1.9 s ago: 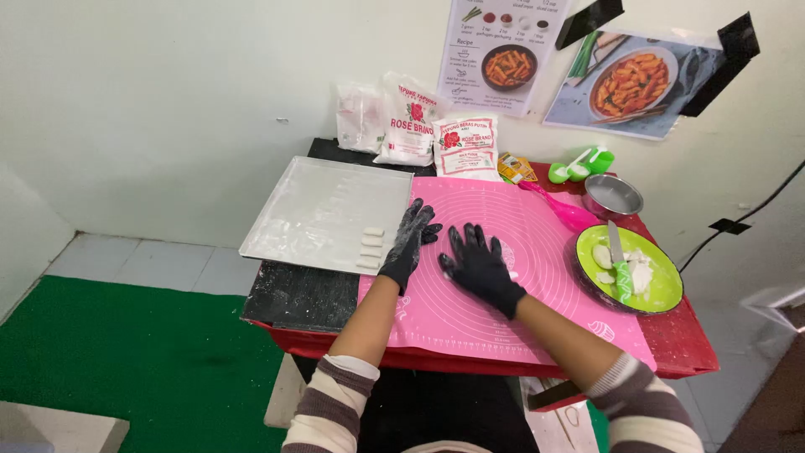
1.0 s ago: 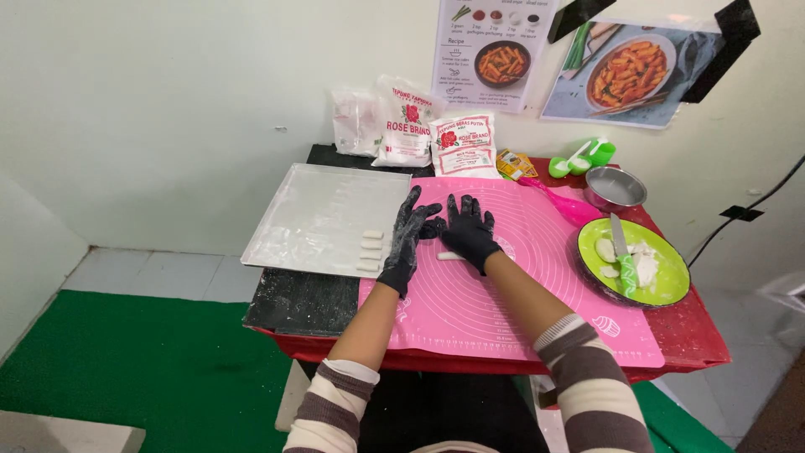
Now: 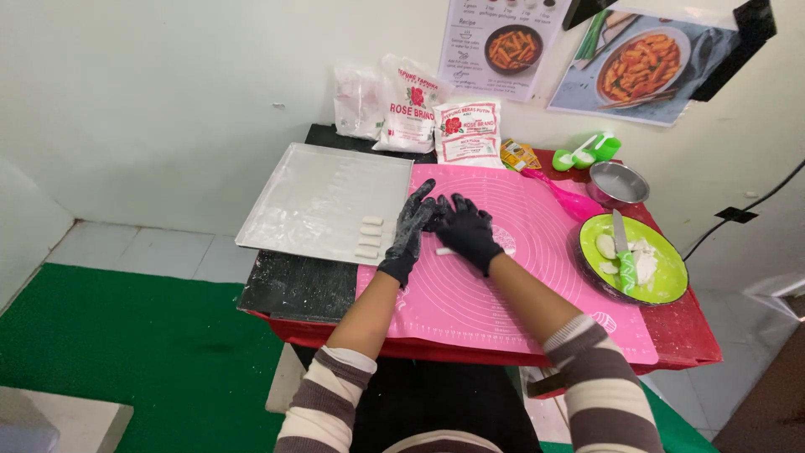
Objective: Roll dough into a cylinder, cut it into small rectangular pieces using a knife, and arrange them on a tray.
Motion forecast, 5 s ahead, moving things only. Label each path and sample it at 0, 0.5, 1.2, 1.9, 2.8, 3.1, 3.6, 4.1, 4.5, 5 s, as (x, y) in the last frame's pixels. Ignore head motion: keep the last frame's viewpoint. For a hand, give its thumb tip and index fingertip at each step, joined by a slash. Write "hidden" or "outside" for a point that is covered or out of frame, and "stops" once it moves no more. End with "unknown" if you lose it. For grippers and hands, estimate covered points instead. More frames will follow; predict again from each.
long white dough roll: (473, 250) (487, 265) (485, 263) (474, 246) (477, 223) (480, 234) (483, 240) (478, 226) (483, 248) (477, 224)
left hand: (431, 198)/(428, 181) (431, 198)/(431, 183) (434, 200)/(425, 183) (432, 197)/(423, 180) (422, 195)/(410, 176) stops
right hand: (430, 222)/(436, 197) (436, 254)/(441, 228) (436, 251)/(438, 224) (466, 197)/(455, 180) (434, 191)/(460, 173) (434, 220)/(458, 195) (436, 227)/(457, 201) (433, 195)/(463, 175) (434, 251)/(448, 219) (429, 194)/(453, 170)

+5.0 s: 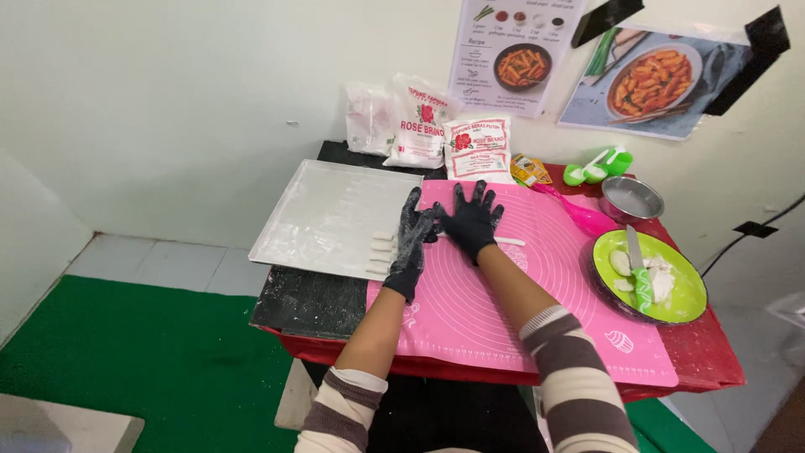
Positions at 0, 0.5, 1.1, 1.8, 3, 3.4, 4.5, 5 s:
green-handled knife: (639, 267) (639, 267) (639, 267) (639, 267) (636, 264) (637, 262) (533, 267) (528, 263)
left hand: (430, 212)/(415, 193) (417, 207)/(416, 192) (410, 206)/(413, 192) (417, 201)/(429, 197) (432, 228)/(439, 203) (429, 224)/(440, 202) (441, 234)/(453, 214) (448, 231)/(452, 210)
right hand: (434, 209)/(458, 184) (434, 228)/(453, 202) (435, 230)/(446, 204) (503, 181)/(512, 168) (629, 283)/(655, 277) (623, 281)/(653, 274) (525, 282)/(540, 267) (522, 287)/(534, 267)

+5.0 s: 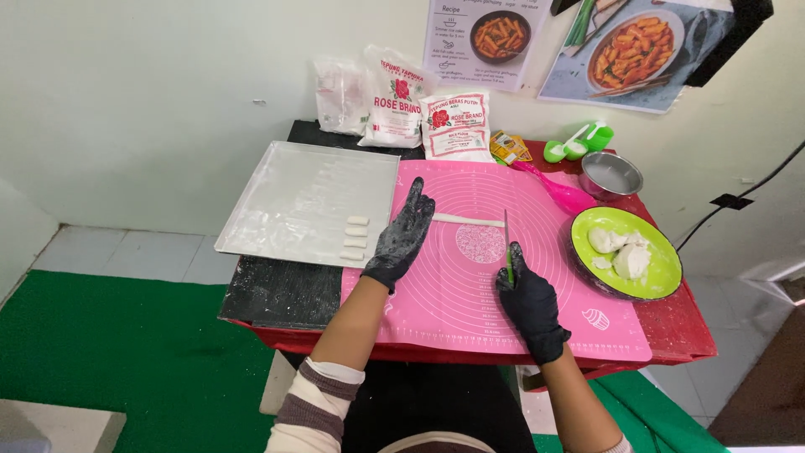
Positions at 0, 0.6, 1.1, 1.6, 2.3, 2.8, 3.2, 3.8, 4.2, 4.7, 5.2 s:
green-handled knife: (508, 249) (505, 251) (504, 251) (520, 246) (475, 263) (512, 239) (503, 249) (487, 249) stops
left hand: (427, 218)/(430, 196) (432, 222)/(436, 197) (436, 216)/(434, 193) (429, 208)/(424, 188) (425, 198)/(456, 223) (436, 216)/(446, 212) (417, 199)/(426, 198) stops
right hand: (503, 273)/(515, 253) (501, 276)/(511, 250) (500, 277)/(508, 252) (512, 270)/(527, 246) (487, 286)/(483, 258) (507, 265)/(519, 243) (497, 276)/(509, 249) (478, 276)/(492, 249) stops

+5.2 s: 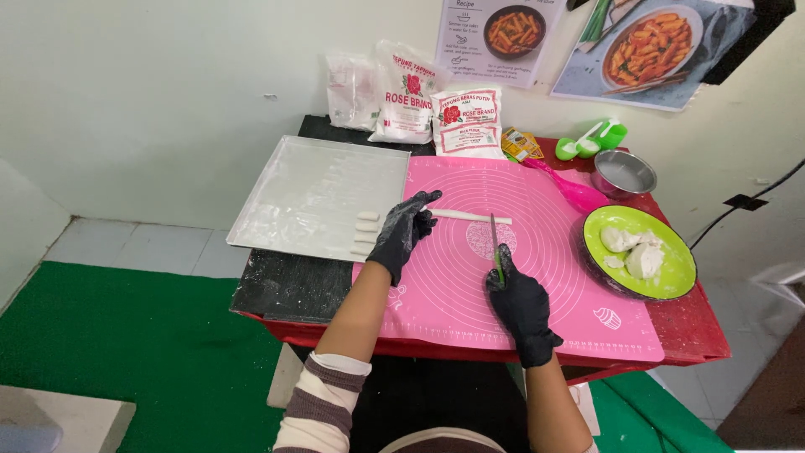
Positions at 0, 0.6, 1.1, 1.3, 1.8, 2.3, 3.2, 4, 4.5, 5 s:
long white dough roll: (468, 215) (460, 214) (459, 215) (459, 214) (460, 214) (459, 215) (458, 214) (450, 214) stops
green-handled knife: (496, 249) (504, 251) (501, 251) (500, 248) (476, 248) stops
right hand: (491, 276)/(501, 250) (496, 273)/(509, 248) (492, 274)/(505, 248) (492, 275)/(505, 249) (474, 274)/(486, 252) (471, 275)/(482, 251) stops

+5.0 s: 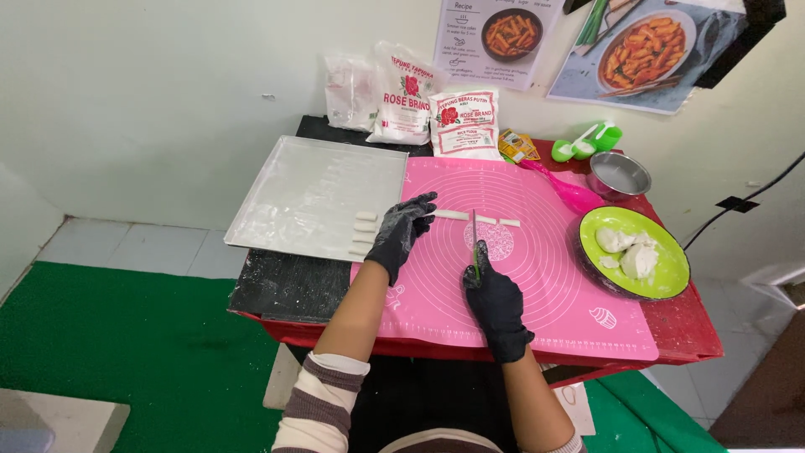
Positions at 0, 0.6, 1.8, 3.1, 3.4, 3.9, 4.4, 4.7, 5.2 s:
green-handled knife: (475, 245) (543, 255) (531, 260) stops
small white dough piece: (509, 223) (509, 223) (508, 226) (513, 232) (519, 221) (401, 204) (372, 203) stops
left hand: (425, 207)/(432, 195) (428, 205)/(433, 196) (413, 194)/(420, 185) (281, 252)/(284, 238) (278, 256)/(284, 234) (283, 253)/(286, 240) (286, 254)/(295, 245) stops
right hand: (469, 272)/(481, 245) (530, 270)/(550, 242) (517, 228)/(508, 216) (509, 234)/(511, 228) (510, 213)/(516, 207) (399, 193)/(402, 193) (368, 195)/(371, 191) stops

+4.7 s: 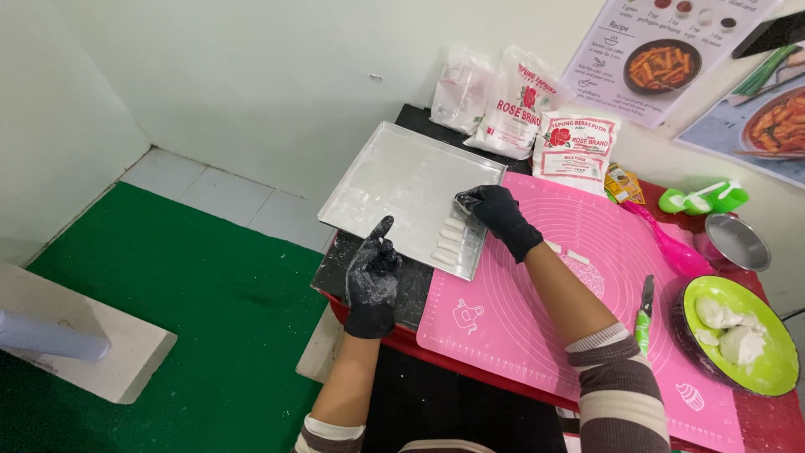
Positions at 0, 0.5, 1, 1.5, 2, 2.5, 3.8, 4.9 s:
small white dough piece: (579, 257) (579, 257) (579, 257) (579, 257) (579, 257) (579, 257) (580, 269) (601, 249)
right hand: (462, 199)/(463, 196) (463, 202)/(463, 201) (462, 210)/(457, 203) (465, 210)/(462, 207) (479, 210)/(470, 204) (572, 198)/(560, 194) (575, 278)/(573, 261) (593, 245)/(599, 235)

